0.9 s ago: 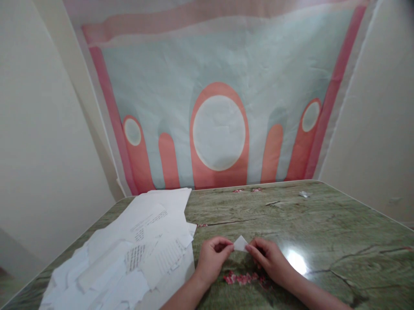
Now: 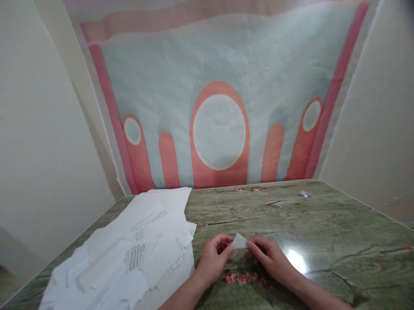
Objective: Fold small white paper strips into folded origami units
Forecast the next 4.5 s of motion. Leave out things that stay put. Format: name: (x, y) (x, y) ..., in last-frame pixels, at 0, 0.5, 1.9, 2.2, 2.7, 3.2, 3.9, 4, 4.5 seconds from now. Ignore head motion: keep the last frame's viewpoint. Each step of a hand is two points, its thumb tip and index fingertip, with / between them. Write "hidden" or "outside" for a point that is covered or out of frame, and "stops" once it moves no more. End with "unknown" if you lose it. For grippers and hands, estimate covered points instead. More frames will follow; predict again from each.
small folded white paper: (239, 242) (240, 243) (238, 249) (239, 253) (240, 249) (240, 248) (240, 258) stops
left hand: (234, 248)/(234, 243) (235, 248)/(236, 254) (241, 264)/(239, 235) (238, 264)/(243, 243) (243, 259)/(243, 243) (243, 261)/(242, 242) (233, 262)/(244, 249) (233, 262)/(244, 251) (234, 264)/(242, 252)
right hand: (249, 244)/(251, 257) (249, 245)/(251, 256) (247, 249)/(252, 264) (246, 252)/(250, 267) (244, 258)/(244, 259) (246, 254)/(239, 251) (251, 258)/(240, 255) (251, 258)/(240, 256) (253, 260)/(242, 260)

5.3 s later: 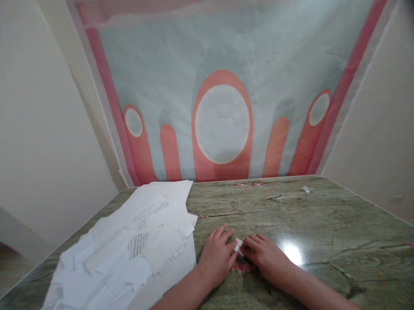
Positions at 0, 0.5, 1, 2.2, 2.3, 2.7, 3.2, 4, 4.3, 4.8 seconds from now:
left hand: (237, 254)/(240, 246) (238, 251)/(237, 253) (234, 247)/(236, 249) (234, 249)/(235, 248) (235, 248)/(235, 249) (236, 245)/(234, 248) (234, 248)/(233, 246) (232, 245)/(233, 246) (236, 247)/(243, 244) (245, 260)/(246, 243)
right hand: (247, 256)/(242, 254) (248, 250)/(243, 252) (246, 244)/(247, 249) (246, 243)/(248, 248) (245, 243)/(248, 248) (247, 242)/(247, 247) stops

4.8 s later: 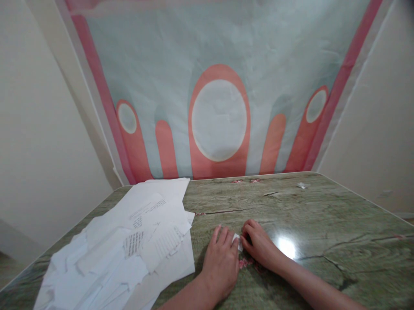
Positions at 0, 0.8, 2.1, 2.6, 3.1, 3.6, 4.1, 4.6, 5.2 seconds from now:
left hand: (241, 256)/(242, 239) (240, 254)/(239, 239) (238, 257)/(238, 243) (238, 256)/(238, 243) (237, 253)/(238, 249) (237, 248)/(239, 243) (239, 245)/(238, 248) (240, 244)/(239, 250) (238, 239)/(239, 240)

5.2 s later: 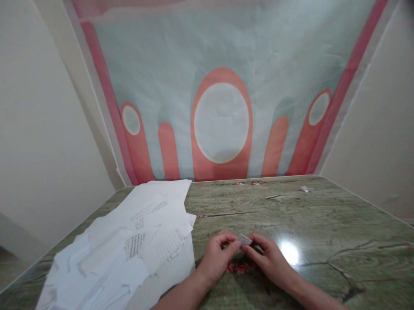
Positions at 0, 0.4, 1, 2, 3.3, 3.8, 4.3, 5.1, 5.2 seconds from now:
small folded white paper: (245, 240) (242, 246) (240, 247) (240, 248) stops
left hand: (240, 243)/(241, 244) (238, 250)/(240, 249) (236, 254)/(237, 255) (237, 250)/(235, 251) (239, 251)/(238, 253) (238, 251)/(236, 253) (237, 251)/(235, 247) (238, 252)/(240, 248) (238, 253)/(241, 251)

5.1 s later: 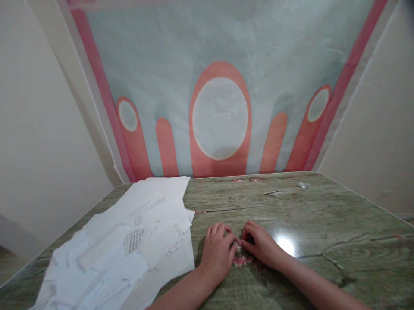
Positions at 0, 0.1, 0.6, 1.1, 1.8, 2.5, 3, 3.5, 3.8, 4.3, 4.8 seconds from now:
small folded white paper: (238, 245) (238, 245) (238, 241) (240, 243) (239, 243) (235, 239) (237, 236) (240, 235) stops
left hand: (236, 246)/(238, 243) (236, 247)/(239, 245) (247, 261)/(241, 241) (248, 264)/(240, 242) (236, 250)/(240, 249) (235, 246)/(238, 234) (236, 240)/(236, 244) (236, 240)/(235, 237) (236, 240)/(236, 239) stops

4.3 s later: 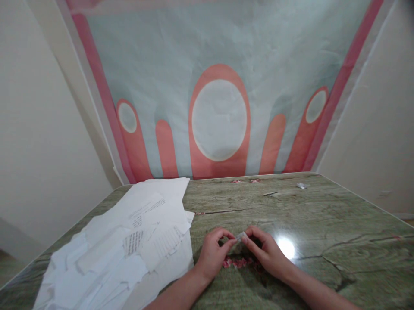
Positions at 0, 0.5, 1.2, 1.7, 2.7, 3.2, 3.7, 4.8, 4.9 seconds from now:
left hand: (235, 241)/(235, 242) (237, 242)/(234, 243) (236, 242)/(231, 239) (239, 241)/(236, 248) (234, 234)/(231, 244) (239, 248)/(241, 232) (239, 245)/(241, 235) stops
right hand: (245, 238)/(244, 245) (244, 238)/(247, 247) (241, 241)/(243, 249) (241, 244)/(246, 254) (243, 237)/(248, 250) (244, 238)/(250, 249) (241, 244)/(242, 245) stops

